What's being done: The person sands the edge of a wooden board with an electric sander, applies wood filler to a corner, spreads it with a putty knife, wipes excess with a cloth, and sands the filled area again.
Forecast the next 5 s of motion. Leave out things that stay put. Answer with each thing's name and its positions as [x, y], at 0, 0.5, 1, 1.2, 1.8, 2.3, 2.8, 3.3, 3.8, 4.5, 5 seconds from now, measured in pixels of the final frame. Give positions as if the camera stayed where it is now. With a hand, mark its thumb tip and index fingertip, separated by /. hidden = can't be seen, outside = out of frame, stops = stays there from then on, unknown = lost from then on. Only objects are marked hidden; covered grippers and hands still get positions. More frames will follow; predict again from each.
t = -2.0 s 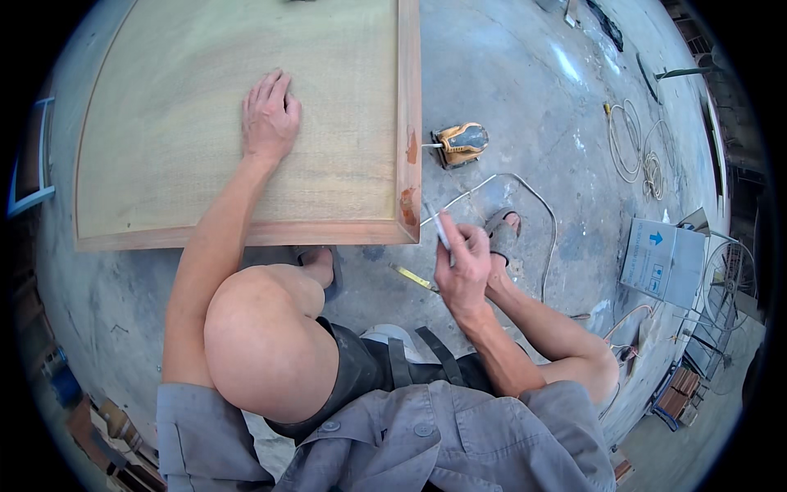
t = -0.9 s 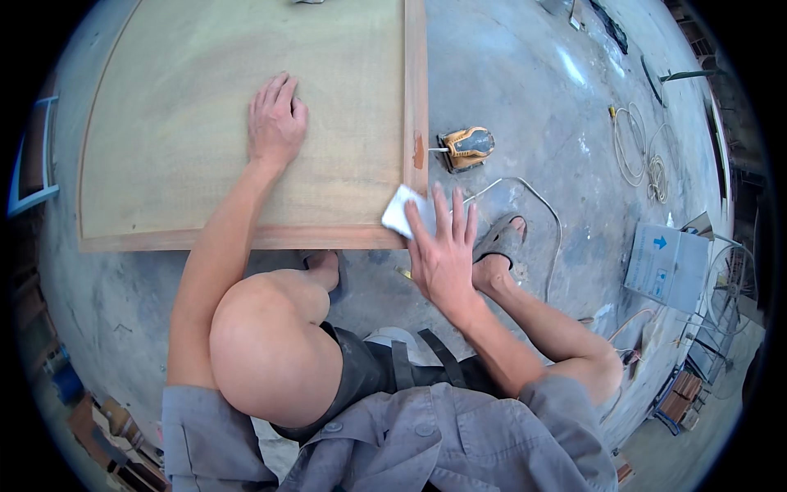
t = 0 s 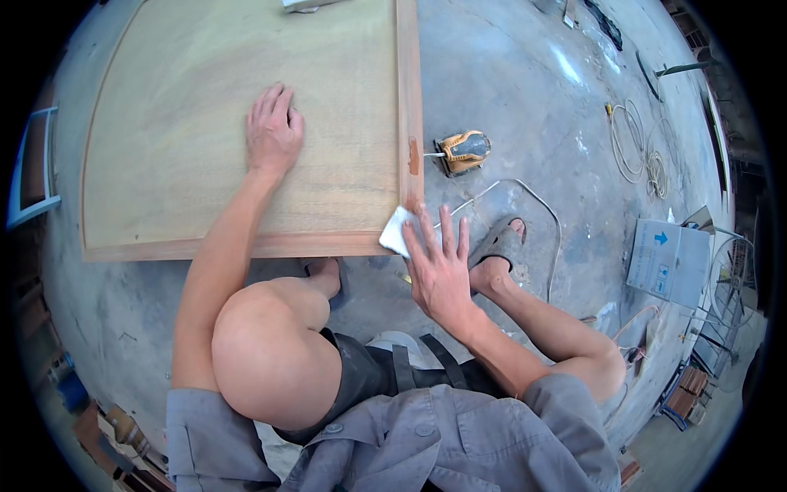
white sandpaper piece with blue backing: [405, 234] [413, 138] [403, 174] [443, 275] [450, 307] [450, 307] hidden hidden hidden hidden hidden
yellow utility knife: [406, 278] [406, 278] [406, 278] [406, 278] [414, 288] [449, 273] [447, 286] [449, 262] [462, 260] [460, 258] [453, 249]
right hand: [412, 261]/[410, 225] [419, 165]/[420, 130] [413, 197]/[407, 166] [451, 290]/[452, 274] [418, 292]/[420, 287] [443, 266]/[445, 261] [438, 282]/[431, 252] [434, 277]/[426, 245] [436, 280]/[425, 242] [434, 277]/[423, 240] [431, 273]/[420, 236]

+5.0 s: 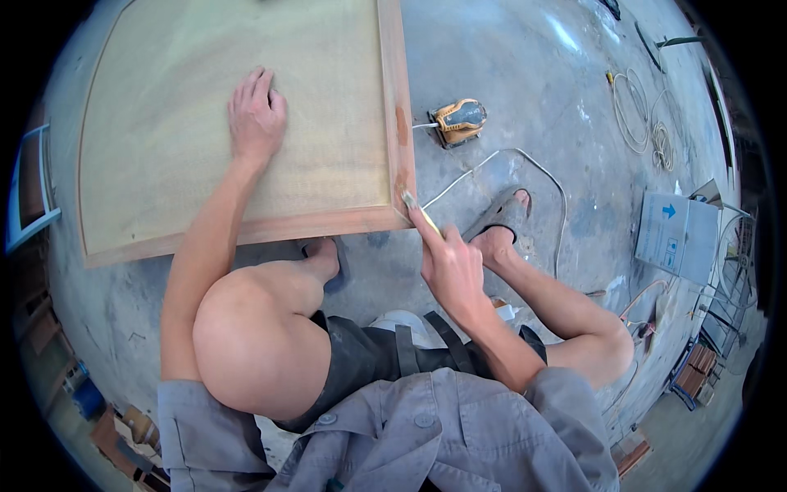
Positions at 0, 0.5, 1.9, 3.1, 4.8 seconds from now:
yellow utility knife: [425, 219] [426, 244] [419, 208] [429, 230] [427, 218]
right hand: [430, 249]/[415, 211] [428, 265]/[412, 225] [424, 233]/[406, 196] [435, 252]/[417, 219] [435, 236]/[415, 203]

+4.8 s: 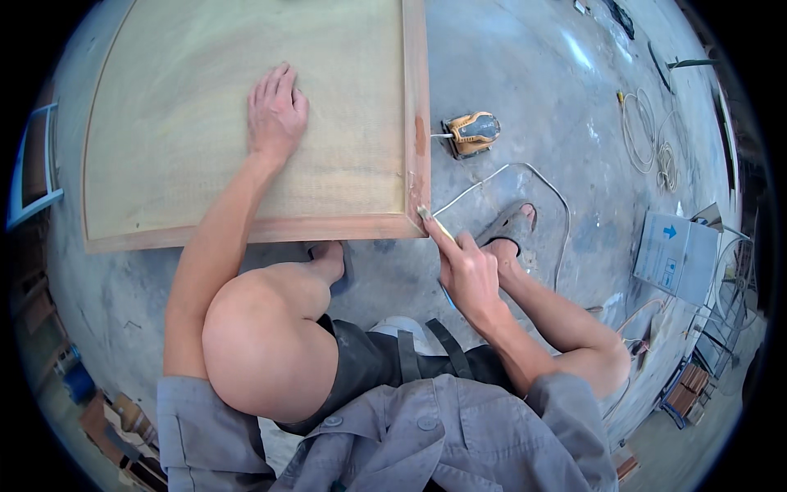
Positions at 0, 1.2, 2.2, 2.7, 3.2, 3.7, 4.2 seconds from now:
yellow utility knife: [440, 229] [437, 222] [438, 189] [434, 142] [437, 160] [432, 155] [460, 224]
right hand: [443, 246]/[426, 212] [440, 244]/[424, 209] [440, 206]/[429, 179] [441, 172]/[428, 142] [445, 182]/[431, 155] [436, 177]/[425, 150] [461, 229]/[464, 197]

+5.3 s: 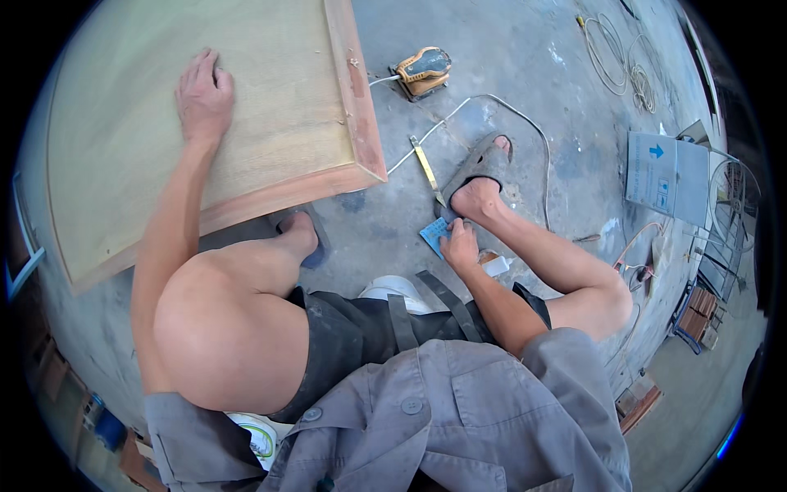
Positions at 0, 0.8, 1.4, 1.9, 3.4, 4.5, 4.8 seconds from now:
white sandpaper piece with blue backing: [435, 236] [426, 162] [389, 177] [379, 144] [410, 263] stops
small white glue bottle: [496, 266] [496, 266] [496, 266] [496, 266] [496, 266] [475, 249] [443, 228]
left hand: [218, 69]/[211, 51] [217, 74]/[211, 54] [221, 71]/[215, 53] [220, 72]/[214, 52] [215, 70]/[208, 50] [242, 64]/[231, 48] [241, 67]/[229, 51]
right hand: [438, 237]/[449, 227] [416, 162]/[431, 154] [374, 156]/[395, 159] [368, 134]/[395, 138] [433, 255]/[441, 250] [464, 211]/[474, 210] [442, 227]/[455, 223]

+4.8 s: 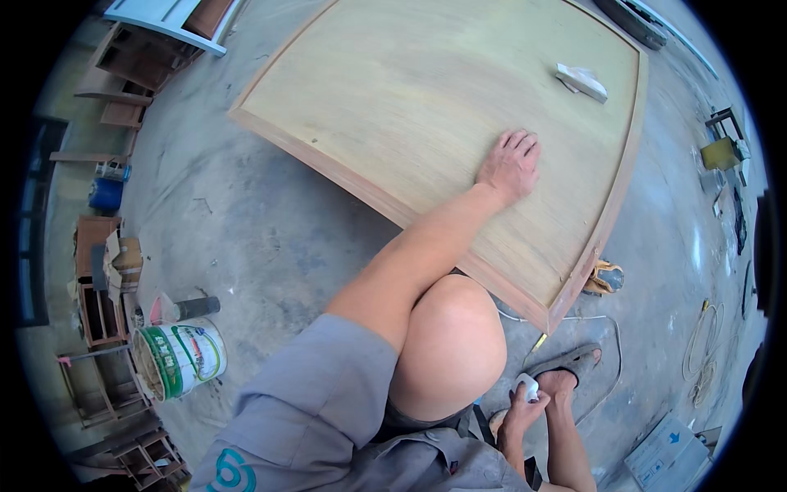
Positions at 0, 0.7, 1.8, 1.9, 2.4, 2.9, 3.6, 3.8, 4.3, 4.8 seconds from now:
small white glue bottle: [529, 387] [573, 351] [589, 333] [590, 332] [595, 330] [599, 333] [523, 421] [519, 427] [535, 421] [528, 423]
left hand: [538, 166]/[541, 147] [529, 154]/[535, 137] [528, 153]/[536, 135] [528, 153]/[536, 135] [529, 153]/[535, 134] [528, 153]/[535, 134] [525, 153]/[532, 135] [522, 151]/[530, 133] [523, 145]/[528, 129] [525, 155]/[533, 137]
right hand: [526, 386]/[534, 390] [556, 355]/[570, 340] [574, 338]/[579, 324] [575, 337]/[580, 323] [576, 335]/[582, 321] [580, 338]/[584, 328] [499, 427]/[509, 419] [495, 435]/[502, 428] [491, 435]/[496, 431] [467, 383]/[486, 376]

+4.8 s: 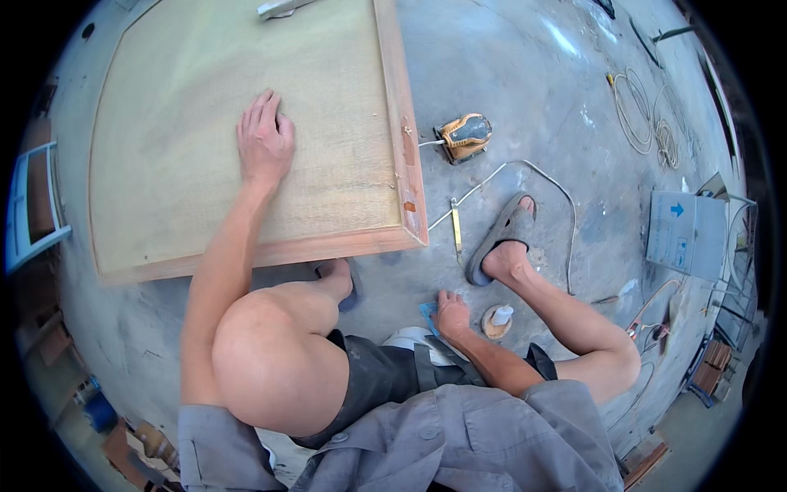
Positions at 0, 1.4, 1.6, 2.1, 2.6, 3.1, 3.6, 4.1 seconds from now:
white sandpaper piece with blue backing: [432, 316] [453, 185] [441, 203] [455, 168] [444, 173] [450, 211] [498, 197] [481, 184]
right hand: [431, 315]/[442, 297] [429, 216]/[423, 186] [419, 228]/[411, 198] [432, 198]/[425, 171] [421, 216]/[410, 189] [434, 247]/[420, 218] [477, 210]/[476, 188] [450, 236]/[459, 230]

